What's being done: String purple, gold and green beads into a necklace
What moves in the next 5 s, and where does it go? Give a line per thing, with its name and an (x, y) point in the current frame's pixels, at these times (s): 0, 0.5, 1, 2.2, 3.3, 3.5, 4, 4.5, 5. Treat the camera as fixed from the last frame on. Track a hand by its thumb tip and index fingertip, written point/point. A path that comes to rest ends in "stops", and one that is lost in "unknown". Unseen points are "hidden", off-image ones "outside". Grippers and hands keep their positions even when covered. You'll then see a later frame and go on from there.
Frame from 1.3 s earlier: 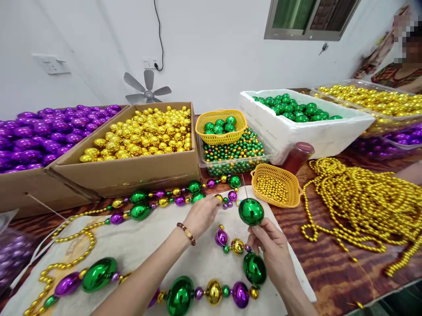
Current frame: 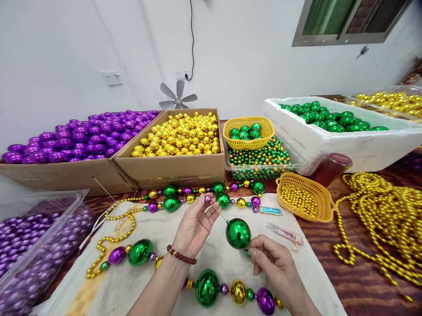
large green bead: (238, 233) (231, 234) (220, 236) (221, 252) stops
small purple bead: (207, 199) (201, 203) (210, 221) (228, 273) stops
long beading needle: (223, 218) (217, 220) (204, 223) (239, 189) (218, 211) (218, 226) (212, 230) (212, 230) (215, 227)
left hand: (206, 197)/(209, 195) (199, 201)/(202, 199) (205, 212)/(209, 211) (219, 145)/(217, 142) (195, 195)/(198, 188) (194, 196)/(196, 196) (192, 200)/(191, 197) (191, 200)/(189, 197) (199, 207)/(198, 194)
right hand: (251, 246)/(250, 256) (244, 246)/(243, 254) (233, 247)/(229, 245) (241, 210)/(233, 222) (232, 241)/(225, 239) (229, 249)/(225, 255) (227, 255)/(223, 260) (226, 255)/(223, 263) (226, 250)/(222, 257)

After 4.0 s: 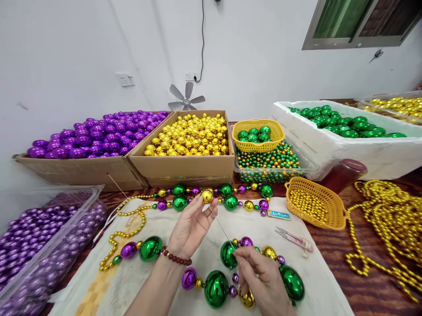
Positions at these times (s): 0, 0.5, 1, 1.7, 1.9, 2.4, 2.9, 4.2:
medium gold bead: (207, 196) (206, 197) (213, 201) (246, 238) (249, 239) (258, 241) (273, 241) (243, 240)
long beading needle: (223, 230) (223, 230) (225, 227) (241, 223) (242, 215) (252, 216) (270, 217) (230, 216)
left hand: (204, 199)/(203, 196) (204, 200)/(202, 196) (212, 207)/(211, 193) (244, 214)/(248, 211) (258, 212)/(262, 213) (259, 163)/(259, 165) (261, 156)/(258, 154) (216, 192)/(221, 189)
right hand: (238, 256)/(234, 261) (238, 256)/(234, 263) (237, 251)/(233, 258) (253, 252)/(249, 259) (256, 254)/(252, 264) (262, 255)/(258, 264) (278, 255)/(272, 264) (251, 253)/(247, 261)

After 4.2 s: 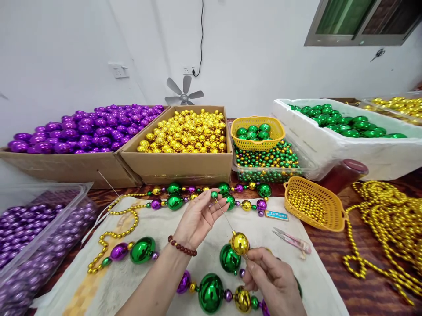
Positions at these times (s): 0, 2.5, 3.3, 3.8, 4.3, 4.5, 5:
medium gold bead: (240, 243) (223, 172) (194, 246) (198, 242) (201, 244) stops
small green bead: (214, 195) (215, 151) (185, 233) (189, 231) (192, 232) stops
medium purple bead: hidden (146, 159) (156, 210) (156, 211) (162, 208) (163, 205) (166, 206)
long beading needle: (226, 218) (204, 127) (179, 225) (180, 220) (183, 221) (182, 226) (185, 224)
left hand: (212, 193)/(217, 189) (156, 168)/(156, 160) (151, 209)/(157, 199) (159, 208)/(159, 200) (159, 201)/(167, 196) (158, 198)/(167, 198) (160, 198)/(171, 198)
right hand: (248, 258)/(244, 266) (230, 191)/(228, 191) (203, 255)/(201, 263) (205, 249)/(204, 257) (209, 253)/(206, 262) stops

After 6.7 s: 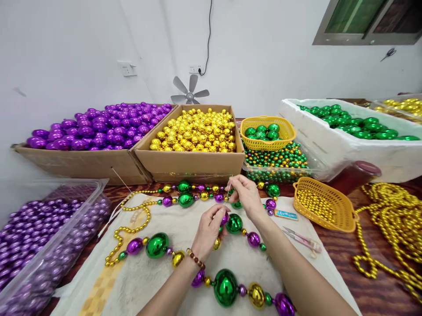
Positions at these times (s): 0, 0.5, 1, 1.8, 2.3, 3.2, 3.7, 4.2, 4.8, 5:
medium gold bead: (216, 243) (210, 237) (212, 234) (214, 234) (211, 238) stops
medium purple bead: (224, 218) (221, 216) (222, 212) (213, 217) (207, 222) stops
small gold bead: hidden hidden hidden hidden hidden hidden hidden hidden (258, 159) (183, 180)
long beading needle: (229, 189) (218, 181) (235, 167) (240, 159) (215, 174) (222, 183) (215, 197) (220, 200) (227, 204) (215, 188)
left hand: (225, 208)/(232, 211) (225, 207)/(228, 215) (227, 207)/(228, 204) (215, 212)/(217, 209) (206, 207)/(204, 206) (193, 147)/(189, 146) (256, 154)/(252, 156) (262, 160)/(260, 155) (256, 159)/(260, 156) (186, 180)/(188, 174)
right hand: (230, 179)/(228, 187) (221, 196)/(218, 197) (231, 183)/(227, 185) (238, 168)/(233, 175) (227, 197)/(222, 196) (229, 207)/(225, 210) (228, 215)/(221, 216) (231, 215)/(223, 217) (234, 213)/(229, 217) (228, 209)/(224, 214)

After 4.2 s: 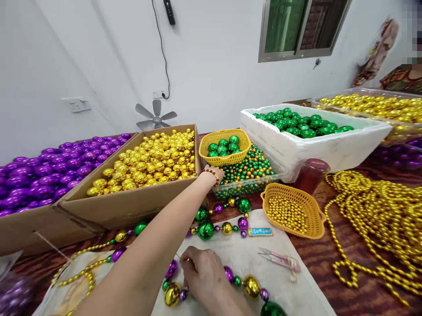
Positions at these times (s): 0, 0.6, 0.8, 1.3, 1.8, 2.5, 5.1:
small gold bead: hidden (198, 191) (116, 236) (120, 254) (121, 254) (166, 255) (165, 266)
long beading needle: (176, 245) (183, 249) (164, 233) (144, 272) (141, 269) (157, 231) hidden
left hand: (227, 178)/(225, 172) (194, 192)/(201, 187) (118, 236)/(125, 225) (118, 253)/(121, 247) (119, 254)/(122, 249) (134, 264)/(142, 253) (230, 139)/(226, 135)
right hand: (189, 262)/(179, 268) (192, 258)/(187, 266) (179, 259)/(176, 267) (163, 288)/(161, 296) (162, 287)/(162, 299) (167, 266)/(167, 271) (181, 273)/(167, 277)

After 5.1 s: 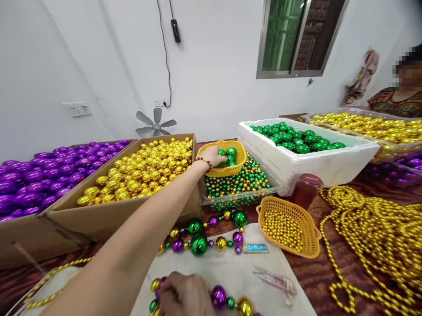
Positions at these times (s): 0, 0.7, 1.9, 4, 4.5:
small gold bead: (156, 284) (155, 297) outside hidden hidden
medium green bead: (222, 155) (96, 276) (98, 273) hidden hidden
long beading needle: hidden (144, 270) (139, 300) hidden hidden
left hand: (229, 150)/(226, 147) (93, 283)/(100, 252) (85, 273)/(100, 251) (221, 182)/(220, 178) (218, 182)/(216, 176)
right hand: (172, 293)/(157, 297) (159, 308)/outside outside unknown

